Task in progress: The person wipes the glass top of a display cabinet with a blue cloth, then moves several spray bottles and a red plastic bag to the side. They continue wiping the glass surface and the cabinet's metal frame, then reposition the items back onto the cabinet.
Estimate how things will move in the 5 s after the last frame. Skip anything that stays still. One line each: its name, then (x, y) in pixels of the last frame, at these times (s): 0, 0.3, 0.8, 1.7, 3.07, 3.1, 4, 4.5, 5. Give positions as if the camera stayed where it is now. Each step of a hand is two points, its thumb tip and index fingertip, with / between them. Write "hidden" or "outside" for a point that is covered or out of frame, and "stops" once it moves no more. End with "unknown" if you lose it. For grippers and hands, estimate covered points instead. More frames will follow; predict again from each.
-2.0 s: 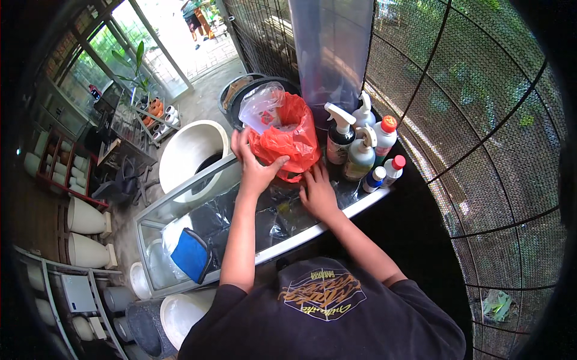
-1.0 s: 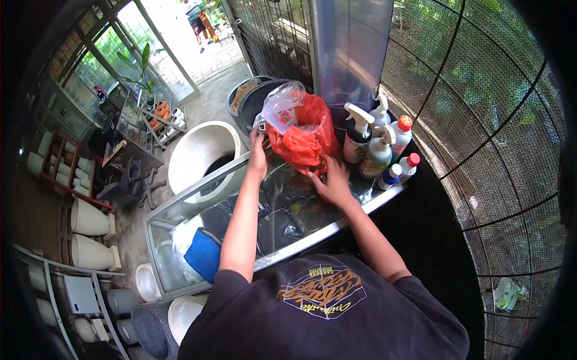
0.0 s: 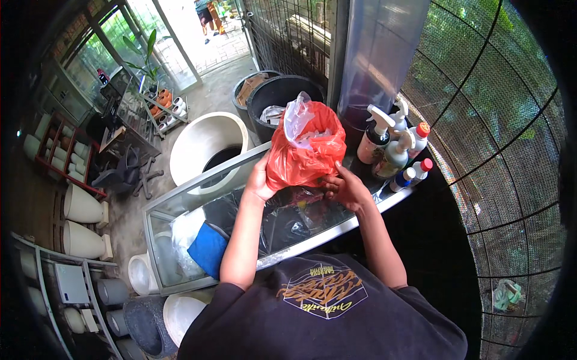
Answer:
red plastic bag: (307, 150) (307, 167) (308, 167) (306, 167) (311, 160) (311, 160) (300, 147) (297, 159) (291, 161)
blue plastic bucket: hidden hidden hidden hidden hidden hidden (274, 143) (283, 157) (292, 171)
left hand: (270, 151)/(285, 145) (270, 186)/(285, 170) (249, 163)/(264, 151) (251, 169)/(256, 164) (238, 161)/(242, 162) (237, 157)/(240, 159) (303, 155)/(301, 142) (288, 135)/(284, 137) (290, 192)/(286, 164)
right hand: (338, 164)/(332, 169) (348, 165)/(339, 163) (361, 165)/(346, 156) (348, 172)/(352, 170) (354, 171)/(360, 160) (354, 167)/(360, 156) (307, 165)/(308, 165) (309, 142)/(303, 140) (303, 155)/(302, 150)

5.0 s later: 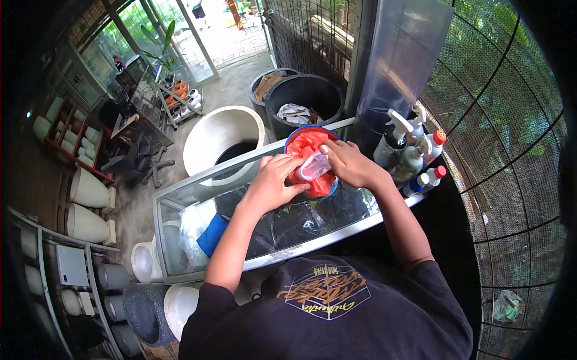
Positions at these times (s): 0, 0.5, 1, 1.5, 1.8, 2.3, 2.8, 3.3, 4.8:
red plastic bag: (311, 157) (313, 152) (312, 146) (313, 142) (319, 146) (328, 138) (343, 120) (344, 119) (336, 109)
blue plastic bucket: (312, 167) (313, 170) (317, 166) (319, 162) (317, 165) (327, 159) (344, 139) (344, 140) (337, 127)
blue cloth: (212, 236) (212, 236) (212, 236) (212, 236) (212, 236) (212, 236) (212, 236) (212, 236) (224, 239)
left hand: (308, 188)/(307, 160) (306, 166)/(304, 157) (318, 184)/(310, 173) (324, 188)/(315, 178) (312, 131)/(316, 126) (302, 142)/(290, 122) (341, 161)/(313, 134) (353, 161)/(317, 131) (226, 245)/(203, 246)
right hand: (324, 152)/(322, 148) (326, 178)/(335, 150) (333, 165)/(344, 134) (325, 197)/(331, 170) (315, 201)/(327, 169) (331, 174)/(340, 162) (351, 187)/(361, 171) (347, 196)/(349, 189) (299, 210)/(299, 199)

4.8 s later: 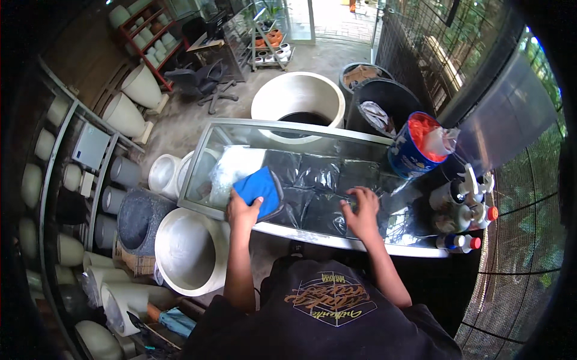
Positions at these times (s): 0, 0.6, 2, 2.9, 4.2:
blue cloth: (259, 193) (257, 197) (248, 187) (296, 203) (234, 233)
left hand: (256, 198)/(234, 188) (255, 191)/(253, 170) (241, 174)/(257, 172) (315, 232)/(324, 212) (214, 184)/(218, 178)
right hand: (344, 204)/(350, 194) (282, 193)/(293, 179) (350, 182)/(329, 176) (382, 187)/(359, 171) (245, 237)/(238, 230)

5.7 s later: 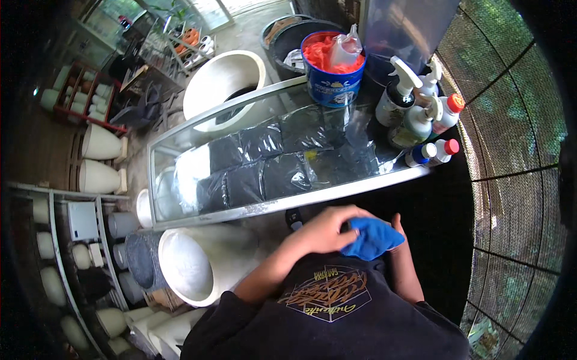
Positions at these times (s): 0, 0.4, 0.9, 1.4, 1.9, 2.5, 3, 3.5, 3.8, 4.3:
blue cloth: (371, 238) (322, 129) (293, 222) (258, 223) (268, 182) (288, 281) (313, 275) (358, 150) stops
left hand: (355, 237)/(363, 224) (281, 219)/(276, 209) (260, 258)/(262, 252) (259, 289)/(261, 284) (266, 303)/(265, 296) (280, 300)/(275, 294) (292, 282)/(293, 271) (288, 273)/(290, 262) (304, 268)/(306, 261) (270, 271)/(267, 263)
right hand: (391, 218)/(351, 210) (338, 144)/(325, 119) (305, 220)/(294, 211) (251, 222)/(252, 214) (267, 206)/(264, 200) (292, 287)/(286, 277) (326, 279)/(320, 271) (373, 183)/(371, 169) (355, 199)/(354, 181) (294, 213)/(288, 212)

